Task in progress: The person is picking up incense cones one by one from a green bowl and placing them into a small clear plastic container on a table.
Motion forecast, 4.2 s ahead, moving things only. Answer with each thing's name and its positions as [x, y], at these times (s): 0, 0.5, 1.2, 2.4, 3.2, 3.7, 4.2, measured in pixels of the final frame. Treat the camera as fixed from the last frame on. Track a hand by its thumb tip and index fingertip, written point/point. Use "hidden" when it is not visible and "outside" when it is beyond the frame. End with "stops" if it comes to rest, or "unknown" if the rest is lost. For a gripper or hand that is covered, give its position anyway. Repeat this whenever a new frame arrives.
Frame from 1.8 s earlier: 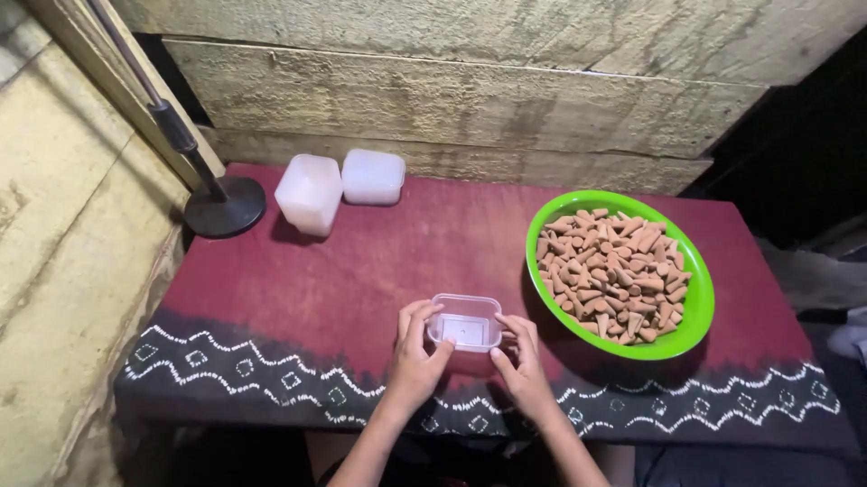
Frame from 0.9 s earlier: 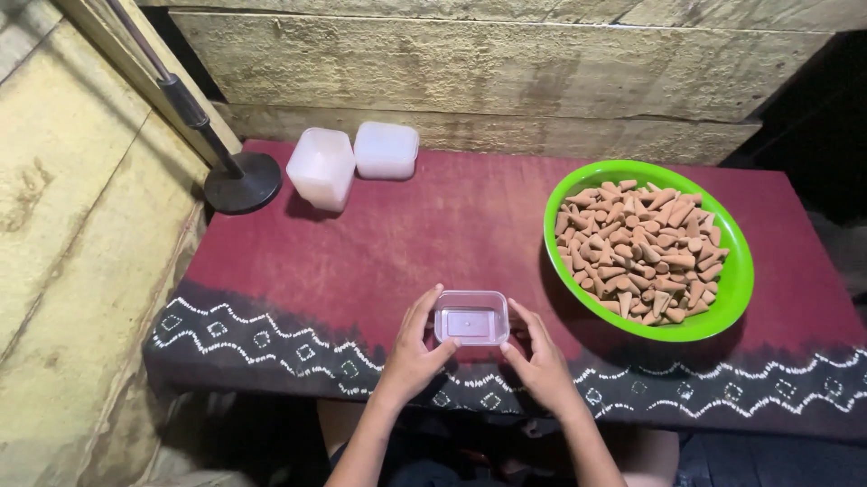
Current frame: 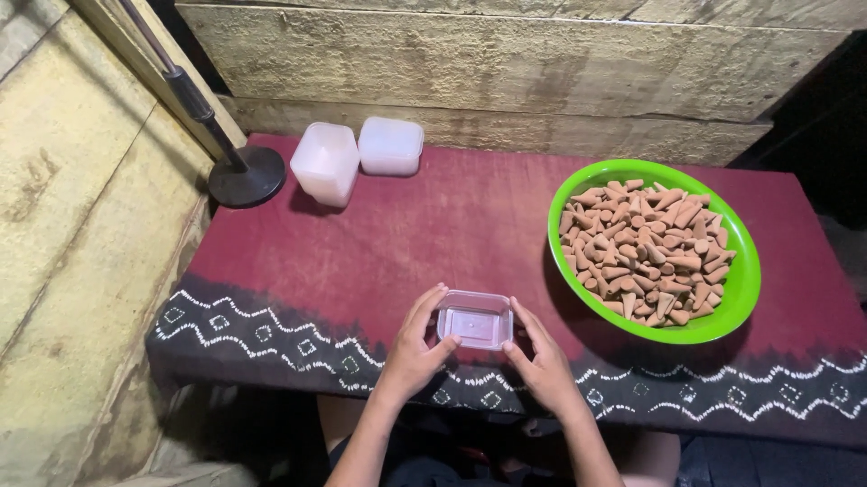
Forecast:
left hand: [459, 335]/[446, 289] [429, 316]/[431, 289] [608, 269]/[606, 260] [513, 345]/[512, 341] [520, 352]/[523, 341] [509, 351]/[508, 338] [517, 355]/[514, 341]
right hand: [504, 342]/[512, 299] [537, 352]/[523, 343] [646, 288]/[640, 266] [542, 356]/[556, 335] [528, 356]/[544, 326] [530, 354]/[528, 342] [533, 353]/[534, 340]

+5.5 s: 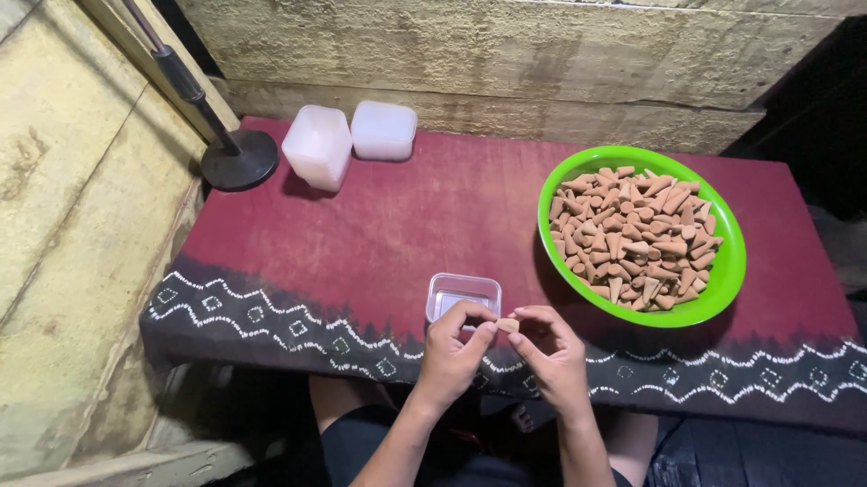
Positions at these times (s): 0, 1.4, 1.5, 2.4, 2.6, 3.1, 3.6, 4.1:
brown incense cone: [507, 325] [514, 322] [512, 324] [517, 328] [515, 322] [507, 333] [496, 325] [472, 295]
left hand: [492, 322]/[495, 322] [500, 326]/[500, 320] [500, 332]/[500, 322] [513, 334]/[508, 339] [499, 327]/[492, 323] [492, 323]/[497, 326] [482, 321]/[486, 321] [448, 305]/[439, 281]
right hand: [510, 335]/[515, 315] [515, 334]/[527, 306] [519, 331]/[523, 316] [523, 328]/[522, 306] [511, 329]/[525, 303] [507, 344]/[524, 311] [504, 329]/[497, 316] [477, 303]/[476, 277]

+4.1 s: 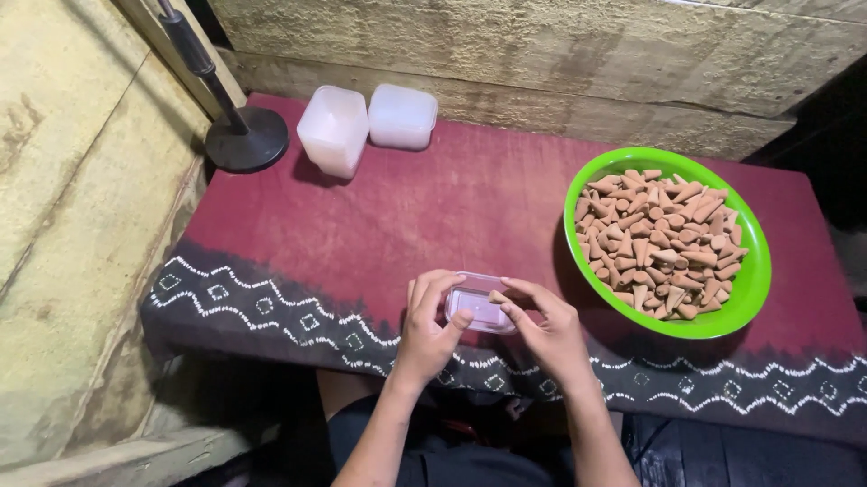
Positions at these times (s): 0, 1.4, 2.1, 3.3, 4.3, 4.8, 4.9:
brown incense cone: [499, 298] [473, 300] [471, 296] [464, 290] stops
brown incense cone: hidden hidden hidden hidden [648, 316] [575, 325] [560, 327]
left hand: [475, 307]/[464, 281] [485, 332]/[465, 273] [485, 333]/[465, 273] [637, 303]/[634, 300] [650, 335]/[648, 314] [555, 328]/[558, 323] [545, 332]/[544, 322]
right hand: [501, 305]/[501, 278] [473, 301]/[472, 291] [479, 297]/[477, 295] [638, 296]/[649, 292] [646, 321]/[646, 303] [579, 334]/[589, 305] [568, 332]/[567, 315]

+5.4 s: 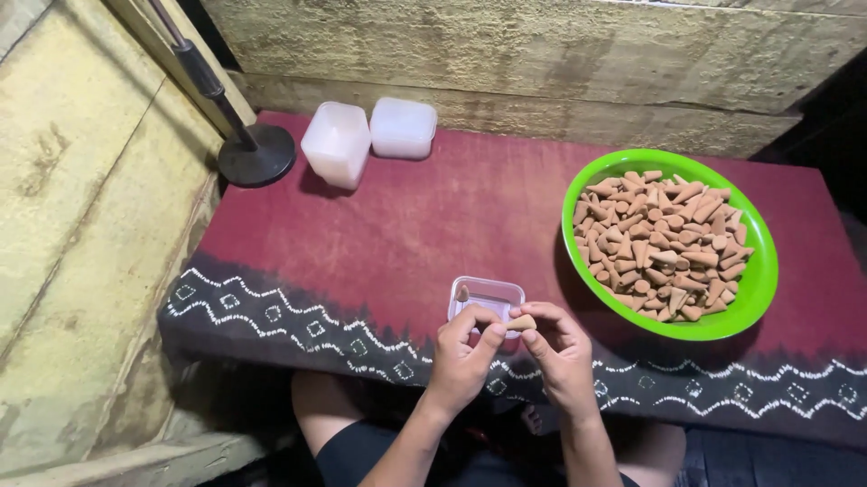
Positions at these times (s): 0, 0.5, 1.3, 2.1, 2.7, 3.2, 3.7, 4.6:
brown incense cone: [520, 323] [505, 331] [507, 328] [502, 338] [516, 326] [490, 301] [474, 293] [478, 292]
left hand: [502, 323]/[501, 333] [512, 336]/[509, 322] [490, 326]/[496, 320] [503, 335]/[496, 327] [500, 335]/[492, 325] [462, 314]/[451, 286] [475, 326]/[463, 281] [484, 336]/[461, 268]
right hand: [525, 332]/[522, 312] [504, 340]/[515, 315] [507, 335]/[514, 317] [508, 345]/[495, 329] [521, 326]/[520, 323] [490, 308]/[493, 299] [482, 302]/[484, 294] [488, 304]/[486, 274]

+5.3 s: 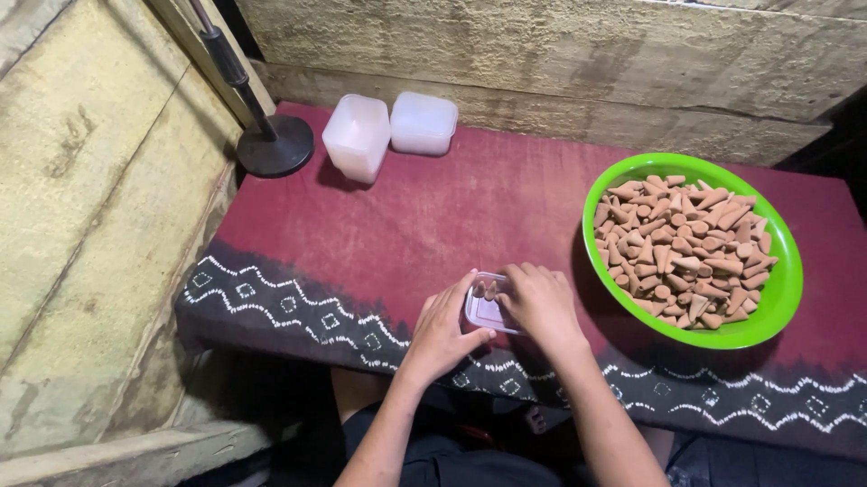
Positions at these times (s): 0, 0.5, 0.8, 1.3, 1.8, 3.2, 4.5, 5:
brown incense cone: hidden hidden hidden hidden hidden [645, 317] [527, 333] [545, 341]
left hand: [494, 337]/[475, 269] [495, 337]/[476, 269] [495, 337]/[476, 270] [444, 294]/[444, 305] [530, 298]/[523, 306] [632, 311]/[634, 302] [515, 332]/[515, 333] [531, 341]/[533, 342]
right hand: [504, 299]/[503, 275] [499, 301]/[500, 277] [498, 302]/[500, 270] [584, 363]/[574, 352] [696, 362]/[670, 357] [645, 329]/[651, 310] [558, 327]/[543, 312] [546, 355]/[551, 326]

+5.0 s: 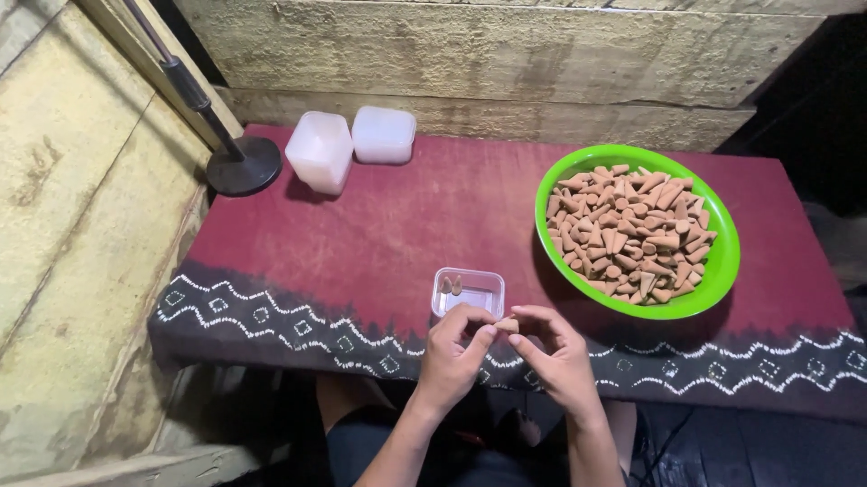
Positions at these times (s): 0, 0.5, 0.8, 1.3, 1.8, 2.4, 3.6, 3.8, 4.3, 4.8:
brown incense cone: [507, 325] [516, 322] [510, 327] [515, 328] [512, 326] [514, 329] [528, 321] [520, 323] [508, 328] [508, 326]
left hand: [492, 325]/[494, 326] [487, 326]/[491, 327] [497, 329]/[499, 327] [505, 336]/[499, 323] [503, 335]/[498, 323] [505, 332]/[502, 334] [516, 336]/[513, 319] [517, 336]/[513, 314] [516, 336]/[511, 323] [499, 333]/[501, 315]
right hand: [510, 339]/[513, 312] [512, 335]/[516, 308] [509, 335]/[519, 302] [519, 339]/[529, 308] [520, 333]/[526, 309] [512, 336]/[524, 322] [531, 323]/[532, 323] [527, 325]/[527, 323] [519, 327]/[507, 320] [517, 323]/[499, 329]

